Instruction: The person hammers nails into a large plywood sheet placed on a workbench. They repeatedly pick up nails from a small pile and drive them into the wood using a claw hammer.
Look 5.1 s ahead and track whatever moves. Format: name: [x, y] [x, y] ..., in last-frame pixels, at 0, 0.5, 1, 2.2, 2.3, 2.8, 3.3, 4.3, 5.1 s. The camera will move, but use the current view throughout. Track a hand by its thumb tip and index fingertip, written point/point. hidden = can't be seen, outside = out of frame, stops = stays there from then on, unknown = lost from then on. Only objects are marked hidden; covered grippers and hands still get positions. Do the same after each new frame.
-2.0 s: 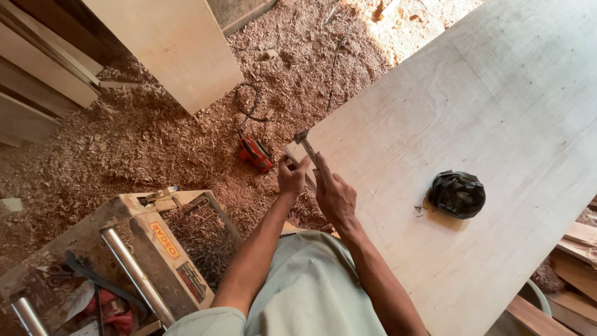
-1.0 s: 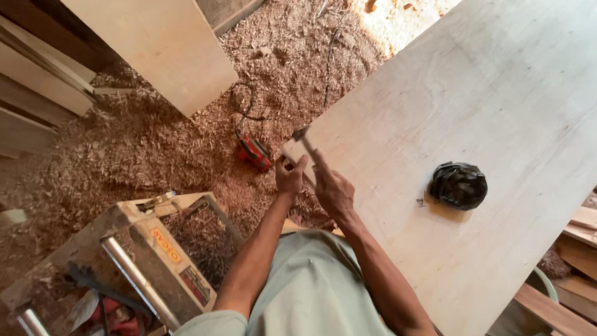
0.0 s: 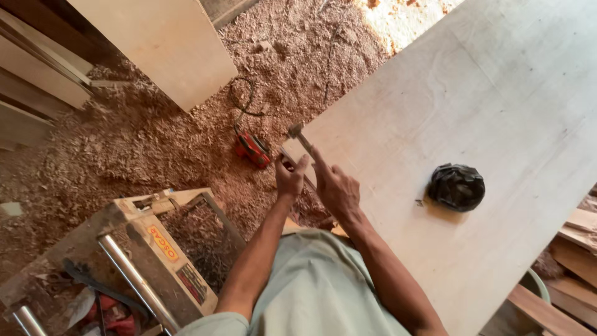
wooden-handled hammer: [304, 143] [383, 204] [410, 316] outside outside outside outside outside outside
small nail: hidden hidden hidden hidden [418, 203] [436, 266] [454, 330] outside hidden
left hand: [306, 158]/[289, 154] [290, 146]/[274, 143] [427, 215]/[423, 207] [428, 214]/[427, 214] [428, 212]/[427, 214] [435, 274]/[439, 275] outside outside [422, 326]/[465, 317]
right hand: [318, 172]/[316, 152] [376, 219]/[383, 228] [403, 307]/[401, 315] outside outside outside outside outside outside

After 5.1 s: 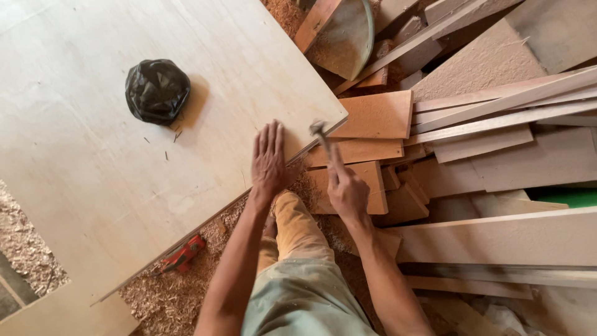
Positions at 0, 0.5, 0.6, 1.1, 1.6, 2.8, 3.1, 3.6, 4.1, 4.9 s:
wooden-handled hammer: [324, 142] [334, 134] [324, 142] [324, 136] [311, 142] [321, 187] [322, 184] [279, 166] [275, 161] [286, 163]
small nail: [166, 155] [166, 155] [166, 155] [166, 155] [166, 155] [260, 150] [265, 155] [263, 154] hidden hidden
left hand: [295, 163]/[278, 126] [262, 162]/[269, 133] [261, 161]/[270, 133] [265, 156]/[273, 131] [265, 170]/[258, 143] [262, 155]/[263, 151] [264, 156]/[265, 153] [263, 157]/[255, 147] [248, 160]/[237, 137] [245, 166]/[237, 137]
right hand: [332, 166]/[339, 146] [336, 164]/[344, 146] [329, 165]/[336, 146] [327, 159]/[333, 138] [317, 164]/[322, 143] [316, 213]/[328, 192] [319, 208]/[331, 187] [290, 189]/[292, 165] [289, 181]/[290, 158] [291, 182]/[290, 160]

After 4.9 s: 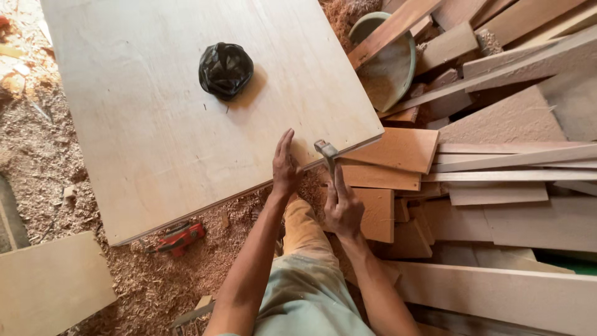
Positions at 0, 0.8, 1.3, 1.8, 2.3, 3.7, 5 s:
wooden-handled hammer: [330, 161] [320, 153] [318, 155] [322, 154] [318, 167] [286, 171] [283, 164]
small nail: [204, 106] [203, 104] [216, 115] [269, 163] [274, 164] hidden hidden
left hand: [288, 157]/[290, 128] [208, 111]/[205, 109] [215, 114]/[214, 114] [267, 166]/[269, 163] [272, 166]/[273, 162] [256, 169]/[249, 146] [229, 105]/[224, 105]
right hand: [330, 180]/[336, 160] [323, 175]/[328, 152] [322, 177]/[328, 153] [323, 177]/[333, 155] [319, 191]/[328, 168] [298, 189]/[296, 168] [293, 188]/[294, 164]

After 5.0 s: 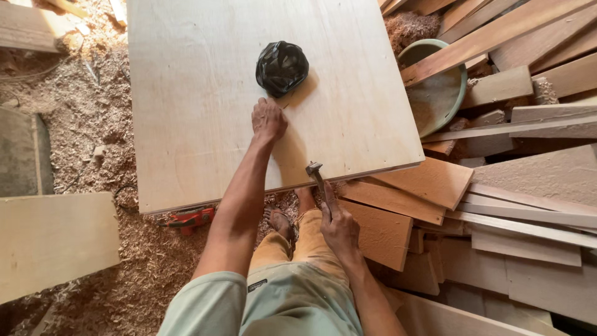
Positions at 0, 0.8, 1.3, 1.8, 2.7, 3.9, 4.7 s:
wooden-handled hammer: [319, 181] [319, 187] [318, 184] [278, 192] [266, 190] [306, 186] [313, 184]
small nail: [285, 106] [256, 189] [258, 194] [255, 193] hidden hidden hidden
left hand: [278, 110]/[273, 109] [257, 188]/[259, 184] [262, 188]/[262, 183] [260, 188]/[252, 179] [235, 194]/[226, 204] [264, 179]/[264, 184] [254, 146]/[255, 145]
right hand: [324, 208]/[330, 184] [323, 210]/[330, 186] [321, 209]/[329, 185] [288, 219]/[290, 195] [280, 217]/[280, 197] [313, 211]/[317, 188] [319, 208]/[325, 185]

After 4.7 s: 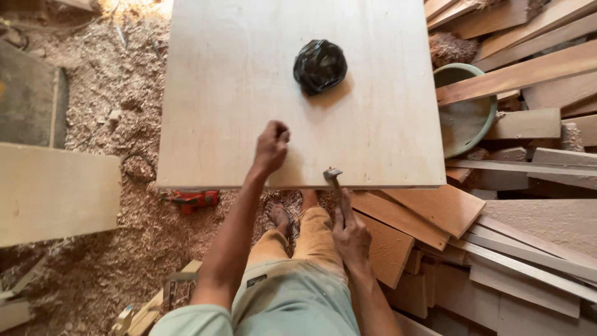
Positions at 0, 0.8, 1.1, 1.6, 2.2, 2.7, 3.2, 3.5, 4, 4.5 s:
wooden-handled hammer: [336, 186] [327, 187] [297, 184] [242, 175] [231, 172] [245, 167] [238, 167] [242, 162] [254, 180] [237, 173]
small nail: [285, 136] [234, 174] [234, 172] [233, 167] [231, 167] [230, 168] [234, 164] [231, 168] hidden hidden
left hand: [285, 135]/[286, 135] [234, 175]/[233, 172] [234, 176]/[232, 171] [231, 171]/[220, 162] [198, 173]/[196, 176] [234, 171]/[228, 169] [236, 170]/[233, 172] [228, 173]/[223, 172] [202, 170]/[202, 176] [207, 170]/[208, 175]
right hand: [337, 211]/[348, 189] [324, 210]/[336, 191] [300, 209]/[309, 187] [256, 200]/[255, 175] [244, 195]/[241, 171] [253, 194]/[261, 168] [252, 194]/[252, 171] [255, 191]/[257, 165] [256, 204]/[260, 184] [252, 195]/[247, 176]

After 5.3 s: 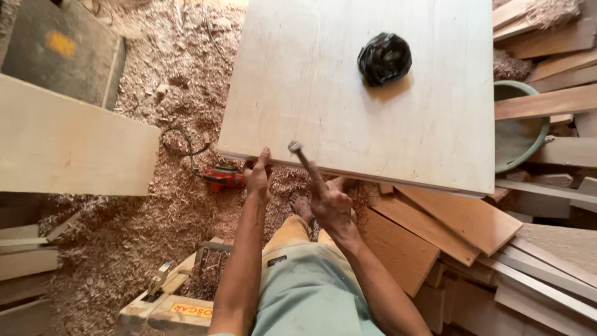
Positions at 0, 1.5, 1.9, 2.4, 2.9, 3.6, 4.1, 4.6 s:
wooden-handled hammer: [302, 160] [385, 171] [379, 165] [344, 152] [263, 152] [267, 147] [269, 147] [256, 146]
small nail: hidden [307, 129] [240, 154] [253, 150] [254, 149] hidden hidden hidden
left hand: [266, 150]/[264, 151] [306, 128]/[305, 122] [242, 155]/[240, 153] [254, 152]/[252, 149] [253, 150]/[245, 144] [228, 143]/[213, 138] [225, 142]/[216, 135] [222, 138]/[214, 130]
right hand: [312, 177]/[311, 155] [376, 199]/[395, 174] [377, 190]/[391, 168] [344, 179]/[355, 158] [279, 177]/[278, 153] [278, 169]/[277, 147] [274, 171]/[272, 148] [272, 172]/[269, 151]

